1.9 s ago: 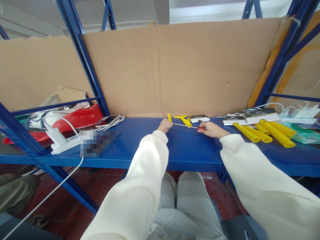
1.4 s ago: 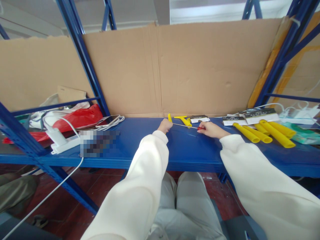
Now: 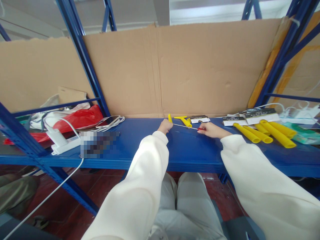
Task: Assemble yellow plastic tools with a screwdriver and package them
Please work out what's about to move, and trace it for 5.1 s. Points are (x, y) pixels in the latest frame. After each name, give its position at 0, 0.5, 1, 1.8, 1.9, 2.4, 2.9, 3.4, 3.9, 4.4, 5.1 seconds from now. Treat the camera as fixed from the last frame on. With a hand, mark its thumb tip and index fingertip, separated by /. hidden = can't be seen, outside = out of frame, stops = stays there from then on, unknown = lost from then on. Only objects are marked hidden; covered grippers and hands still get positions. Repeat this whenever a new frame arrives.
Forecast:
yellow plastic T-shaped scraper: (170, 123) (166, 131) (165, 131) (168, 131) (167, 131) (168, 131) (173, 130) stops
left hand: (172, 126)/(172, 126) (172, 129)/(172, 126) (172, 130)/(172, 127) (174, 130)/(177, 125) (174, 130)/(177, 125) (175, 129)/(177, 125) (182, 128)/(184, 122) (182, 128)/(186, 124) (182, 128)/(187, 125) (181, 128)/(185, 124) (181, 127)/(184, 124)
right hand: (197, 130)/(199, 132) (199, 131)/(202, 133) (201, 133)/(202, 133) (202, 128)/(199, 130) (203, 124)/(200, 126) (208, 122)/(205, 122) (207, 126)/(201, 126) (206, 126)/(200, 124) (205, 126)/(203, 126) (203, 126)/(204, 125) (187, 127)/(187, 127)

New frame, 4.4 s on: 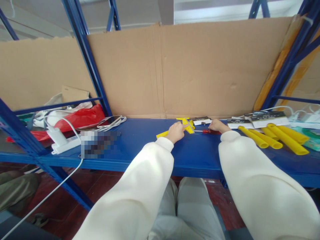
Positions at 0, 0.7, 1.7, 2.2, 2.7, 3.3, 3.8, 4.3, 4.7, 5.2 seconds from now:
yellow plastic T-shaped scraper: (175, 131) (174, 131) (175, 129) (179, 127) (178, 129) (180, 132) stops
left hand: (183, 130)/(187, 125) (182, 129)/(186, 126) (181, 127)/(184, 123) (180, 131)/(189, 125) (182, 126)/(185, 115) (185, 128)/(184, 118) (186, 128)/(184, 118) (186, 129)/(184, 118) (186, 128)/(184, 119) (186, 129)/(185, 120)
right hand: (206, 128)/(207, 127) (188, 129)/(189, 129) (187, 127)/(186, 124) (189, 127)/(188, 123) (212, 124)/(212, 124) (216, 128)/(210, 126) unknown

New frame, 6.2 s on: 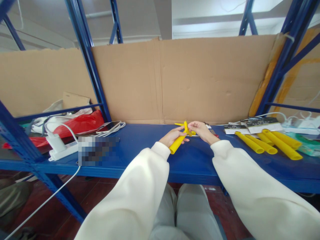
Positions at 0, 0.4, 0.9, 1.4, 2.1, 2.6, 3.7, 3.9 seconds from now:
yellow plastic T-shaped scraper: (181, 139) (181, 139) (181, 139) (181, 139) (171, 136) stops
red-handled screwdriver: (198, 136) (198, 136) (198, 136) (198, 136) (197, 136) (197, 135) (199, 130) (199, 129)
left hand: (187, 134)/(185, 125) (186, 135)/(185, 126) (187, 135)/(186, 125) (187, 134)/(187, 125) (175, 133)/(174, 124) (173, 132)/(170, 124) (175, 133)/(173, 124) (174, 133)/(173, 125)
right hand: (186, 127)/(188, 127) (186, 126)/(188, 128) (185, 126)/(190, 126) (186, 126)/(188, 127) (201, 140)/(205, 138) (203, 137)/(206, 137) (204, 133)/(206, 132) (205, 133)/(207, 132)

